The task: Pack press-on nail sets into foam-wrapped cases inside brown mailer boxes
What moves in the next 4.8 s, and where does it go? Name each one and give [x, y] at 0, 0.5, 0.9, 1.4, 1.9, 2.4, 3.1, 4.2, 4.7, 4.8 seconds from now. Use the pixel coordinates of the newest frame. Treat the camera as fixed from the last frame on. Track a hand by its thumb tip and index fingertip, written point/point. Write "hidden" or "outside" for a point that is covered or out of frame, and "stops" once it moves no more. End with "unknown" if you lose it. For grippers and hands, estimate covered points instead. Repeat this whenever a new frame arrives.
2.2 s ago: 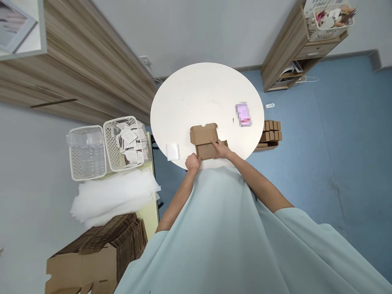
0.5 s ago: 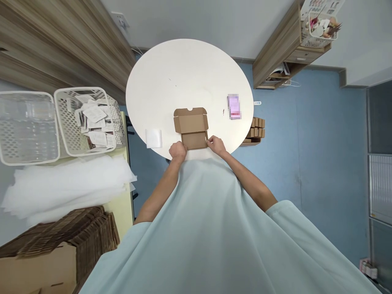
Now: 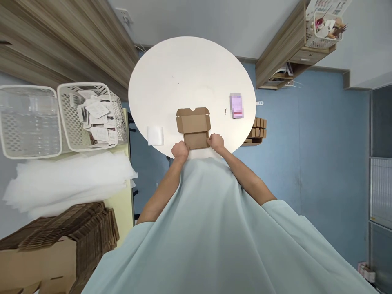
brown cardboard mailer box: [195, 130] [195, 131] [196, 129] [196, 129] [196, 129] [196, 129] [196, 129] [197, 130] [199, 137] [198, 137]
white foam-wrapped case: [156, 136] [156, 136] [156, 136] [158, 134] [182, 147] [198, 141] [198, 142] [197, 135] hidden hidden
left hand: [186, 147]/[184, 147] [187, 148]/[186, 150] [158, 139]/[148, 137] [161, 140]/[153, 134] [178, 150]/[176, 145] [194, 141]/[189, 133] [193, 142]/[191, 136] [185, 125]/[174, 113] [192, 144]/[183, 129] [190, 146]/[182, 131]
right hand: [209, 139]/[209, 142] [208, 140]/[210, 142] [213, 141]/[216, 146] [214, 142]/[215, 147] [197, 144]/[197, 135] [204, 140]/[205, 143] [204, 142]/[205, 144] [207, 121]/[212, 111] [210, 142]/[209, 129] [210, 143]/[210, 130]

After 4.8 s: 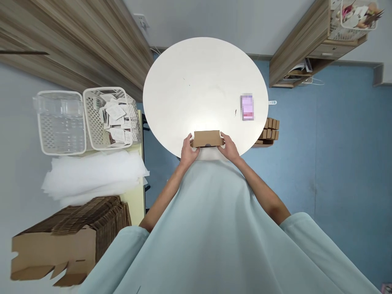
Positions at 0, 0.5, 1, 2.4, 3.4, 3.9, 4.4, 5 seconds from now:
brown cardboard mailer box: [207, 139] [207, 142] [208, 144] [210, 142] [211, 144] [210, 140] [218, 147] [231, 163]
left hand: [199, 147]/[192, 133] [196, 153]/[197, 147] [196, 154]/[197, 149] [198, 147]/[195, 144] [202, 147]/[199, 141] [201, 143]/[197, 137] [208, 149]/[205, 150] [222, 169]/[218, 167]
right hand: [218, 145]/[219, 132] [221, 151]/[218, 148] [218, 154]/[218, 153] [222, 143]/[219, 143] [223, 142]/[221, 138] unknown

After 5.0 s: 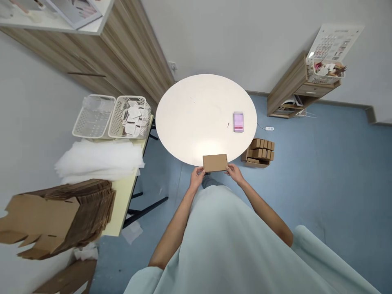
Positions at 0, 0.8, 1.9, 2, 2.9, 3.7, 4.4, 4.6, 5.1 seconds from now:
brown cardboard mailer box: [215, 163] [253, 172] [276, 153] [272, 152] [255, 154] hidden hidden hidden hidden
left hand: [207, 168]/[204, 168] [241, 175]/[239, 173] [276, 155]/[273, 155] [273, 154]/[270, 154] [254, 153]/[253, 152] [275, 148]/[274, 149] [285, 147]/[278, 148] [276, 152]/[269, 152] [228, 182]/[227, 177]
right hand: [224, 165]/[226, 168] [262, 180]/[264, 180] [275, 156]/[278, 156] [272, 155]/[275, 155] [254, 153]/[255, 153] [283, 150]/[280, 149] [292, 147]/[285, 147] [284, 151]/[278, 151] [242, 171]/[239, 167]

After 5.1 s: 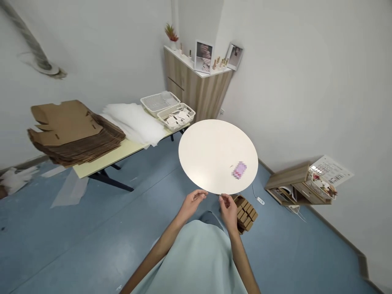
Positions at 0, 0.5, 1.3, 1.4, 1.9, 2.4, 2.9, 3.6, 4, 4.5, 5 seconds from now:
white card of pink-brown press-on nails: hidden hidden hidden hidden hidden hidden [169, 110] [190, 115] [191, 113] [186, 117] [186, 114]
left hand: [206, 195]/[207, 194] [165, 169]/[167, 170] [157, 129]/[159, 134] [156, 126]/[158, 132] [160, 116]/[160, 119] [161, 119]/[161, 121] [168, 109]/[165, 113] [186, 110]/[184, 116] [188, 105]/[192, 115] [186, 111]/[191, 117] [183, 108]/[185, 114]
right hand: [220, 197]/[220, 195] [190, 166]/[191, 167] [178, 127]/[178, 130] [177, 126]/[177, 129] [174, 121]/[175, 126] [170, 126]/[172, 131] [177, 123]/[178, 127] [191, 118]/[190, 123] [193, 117]/[190, 124] [185, 119]/[187, 124] [186, 116]/[185, 121]

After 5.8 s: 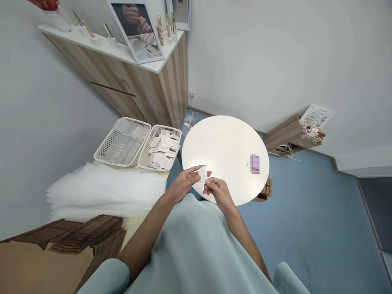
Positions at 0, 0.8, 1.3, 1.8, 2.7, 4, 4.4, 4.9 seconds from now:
white card of pink-brown press-on nails: [203, 174] [205, 176] [208, 181] [207, 178] [208, 176] [200, 172] [197, 175] [193, 176]
left hand: [202, 175]/[207, 167] [200, 172]/[197, 173] [204, 179]/[203, 182] [202, 180]/[202, 178] [209, 180]/[206, 165] [194, 173]/[191, 168] [163, 174]/[162, 169] [131, 160]/[130, 154]
right hand: [205, 179]/[205, 186] [210, 178]/[211, 183] [214, 177]/[210, 181] [209, 189]/[213, 170] [213, 182]/[215, 170] [198, 178]/[199, 159] [195, 180]/[198, 163] [185, 173]/[188, 155]

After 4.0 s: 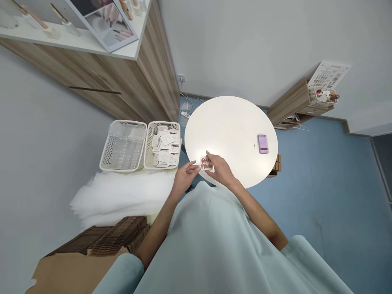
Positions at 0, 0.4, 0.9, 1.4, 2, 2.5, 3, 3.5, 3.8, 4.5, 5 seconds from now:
clear plastic hinged case: hidden hidden hidden hidden [116, 141] [134, 154] [208, 168] [238, 171] [242, 173] [233, 178] [233, 175]
left hand: [201, 167]/[197, 162] [170, 173]/[168, 167] [135, 164]/[132, 158] [122, 134]/[108, 123] [126, 140]/[120, 135] [145, 157]/[130, 145] [213, 179]/[199, 154] [243, 178]/[236, 153] [247, 183]/[244, 164] [237, 188]/[236, 168] [230, 188]/[225, 164]
right hand: [206, 170]/[204, 150] [204, 171]/[203, 153] [192, 167]/[191, 148] [185, 174]/[185, 154] [185, 175]/[186, 158] [185, 174]/[184, 156] [211, 171]/[211, 150] [237, 181]/[239, 155] [241, 185]/[242, 158] [232, 192]/[231, 166] [239, 190]/[238, 160]

